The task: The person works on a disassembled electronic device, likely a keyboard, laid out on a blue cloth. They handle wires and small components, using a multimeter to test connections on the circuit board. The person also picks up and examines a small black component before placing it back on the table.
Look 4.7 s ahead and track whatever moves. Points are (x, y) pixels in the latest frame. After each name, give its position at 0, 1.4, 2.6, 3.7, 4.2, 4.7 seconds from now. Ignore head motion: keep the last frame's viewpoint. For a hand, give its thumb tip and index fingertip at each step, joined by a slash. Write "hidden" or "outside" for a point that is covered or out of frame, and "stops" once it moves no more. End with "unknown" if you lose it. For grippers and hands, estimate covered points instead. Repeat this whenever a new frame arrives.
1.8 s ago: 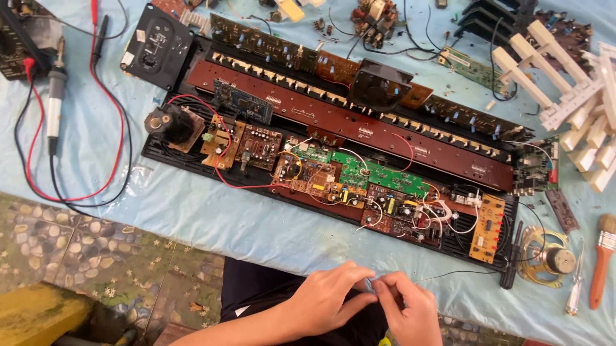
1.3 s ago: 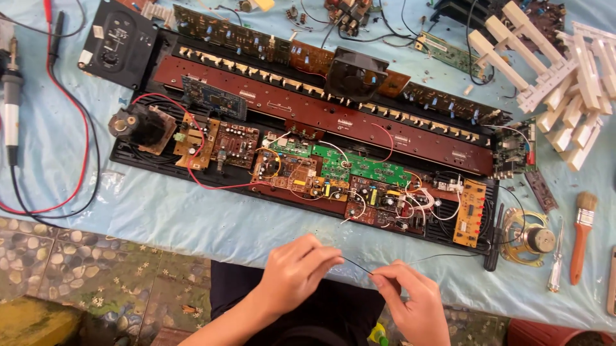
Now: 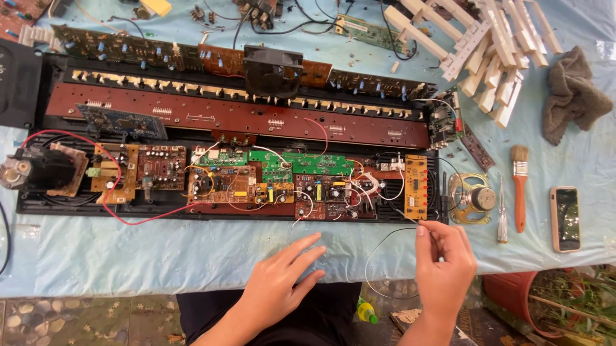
thin black wire: (367, 263) (371, 251) (368, 250) (395, 241) (402, 242) (389, 243)
right hand: (421, 229)/(419, 227) (409, 212)/(407, 211) (405, 209)/(401, 211) (334, 267)/(332, 275) (349, 269)/(348, 278) (356, 271)/(357, 274)

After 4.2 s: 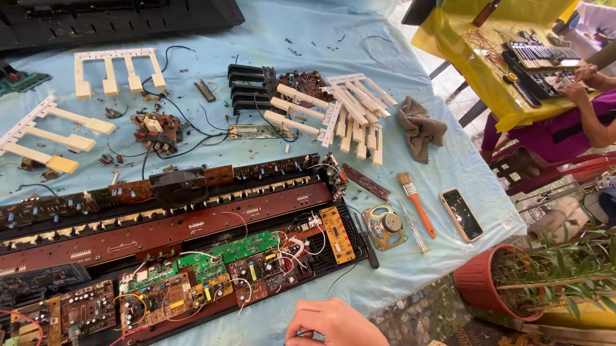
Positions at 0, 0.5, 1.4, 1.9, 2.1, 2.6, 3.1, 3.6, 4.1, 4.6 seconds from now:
thin black wire: (328, 290) (330, 295) (314, 198) (311, 195) (311, 195) (311, 196) (310, 201) (311, 203) hidden hidden
right hand: (293, 335)/(293, 344) (295, 334)/(298, 337) (321, 187)/(324, 194) (318, 185)/(319, 191) (319, 185)/(321, 189) (317, 190)/(317, 196) (317, 193)/(316, 200) (318, 194)/(318, 202) (328, 190)/(326, 197) (327, 190)/(325, 197)

